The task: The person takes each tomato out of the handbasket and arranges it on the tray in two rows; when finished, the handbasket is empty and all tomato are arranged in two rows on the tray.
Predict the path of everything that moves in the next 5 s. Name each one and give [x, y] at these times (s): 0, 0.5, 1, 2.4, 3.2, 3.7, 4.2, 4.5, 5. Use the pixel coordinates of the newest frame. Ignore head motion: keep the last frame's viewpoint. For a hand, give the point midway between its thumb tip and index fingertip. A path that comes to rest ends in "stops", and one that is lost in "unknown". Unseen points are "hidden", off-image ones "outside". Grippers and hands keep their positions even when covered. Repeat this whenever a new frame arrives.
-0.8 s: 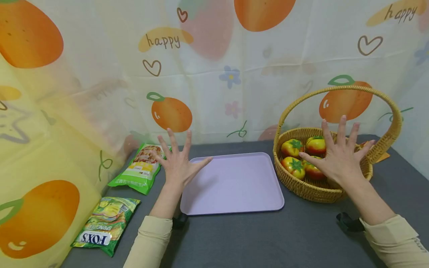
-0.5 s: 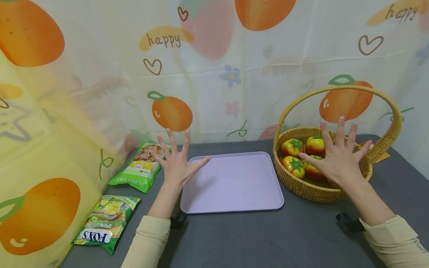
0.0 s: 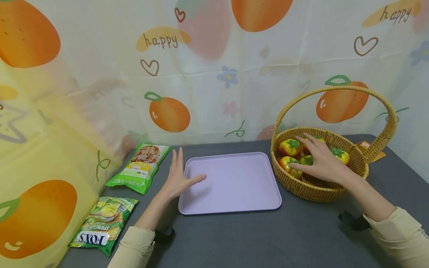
red and yellow tomato: [290, 167] [290, 167] [290, 166] [286, 154] [258, 158] [244, 163] [235, 166] [229, 166] [222, 166]
left hand: [189, 160] [190, 179] [189, 185] [190, 187] unknown
right hand: [289, 151] [282, 165] [282, 167] [280, 152] [251, 156] [238, 161] [228, 165] [223, 165] [216, 164]

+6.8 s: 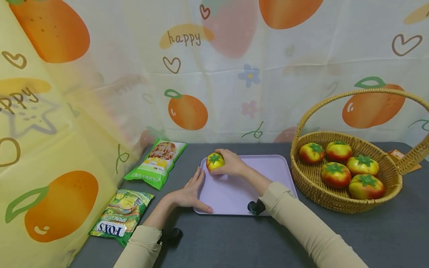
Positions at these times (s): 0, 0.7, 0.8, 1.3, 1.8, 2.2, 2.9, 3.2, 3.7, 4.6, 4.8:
right hand: [210, 161] [216, 160] [219, 160] [233, 158] [254, 156] [280, 153] [308, 146] [308, 144] [305, 145] [302, 151] [302, 151]

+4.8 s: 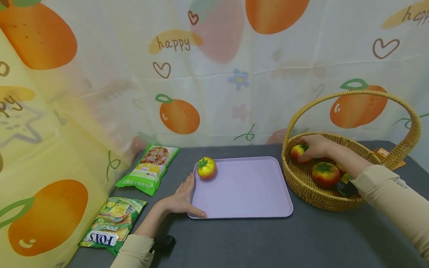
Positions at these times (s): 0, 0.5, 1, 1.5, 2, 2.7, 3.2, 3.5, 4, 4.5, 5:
red and yellow tomato: [300, 153] [302, 151] [302, 153] [301, 155] [286, 157] [260, 164] [247, 166] [241, 167] [236, 166] [232, 167] [228, 168]
right hand: [293, 152] [293, 149] [295, 151] [295, 152] [281, 155] [255, 161] [241, 163] [235, 164] [230, 165] [226, 165] [225, 165]

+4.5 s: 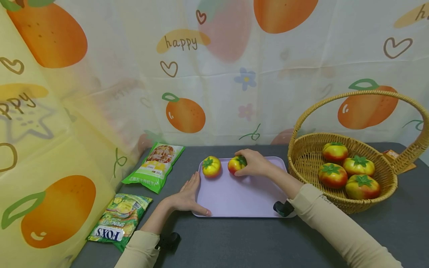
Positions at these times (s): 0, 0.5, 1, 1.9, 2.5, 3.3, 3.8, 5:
red and yellow tomato: [332, 176] [332, 176] [332, 176] [332, 176] [332, 176] [333, 175] [332, 173] [323, 168]
right hand: [231, 164] [230, 164] [233, 162] [267, 158] [300, 161] [317, 166] [318, 171] [309, 166]

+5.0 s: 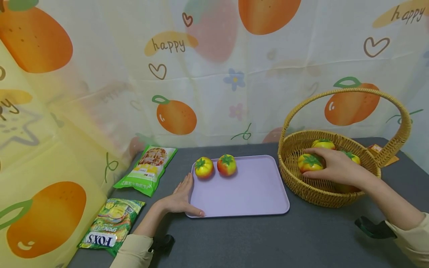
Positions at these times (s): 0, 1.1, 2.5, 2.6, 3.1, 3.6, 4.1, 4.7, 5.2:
red and yellow tomato: [310, 165] [285, 163] [252, 165] [252, 165] stops
right hand: [298, 163] [273, 163] [243, 162] [243, 162] [242, 161] [241, 161] [240, 161] [256, 156] [286, 151]

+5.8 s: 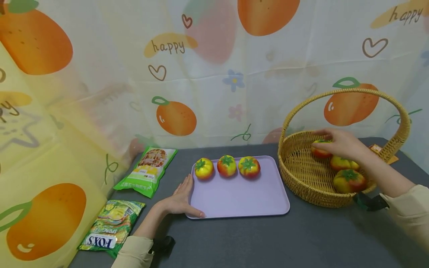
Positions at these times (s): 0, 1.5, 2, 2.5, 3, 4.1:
red and yellow tomato: [322, 150] [321, 149] [319, 147] [314, 148] [308, 153] [269, 170]
right hand: [307, 139] [314, 144] [311, 143] [304, 145] [300, 151] [261, 169]

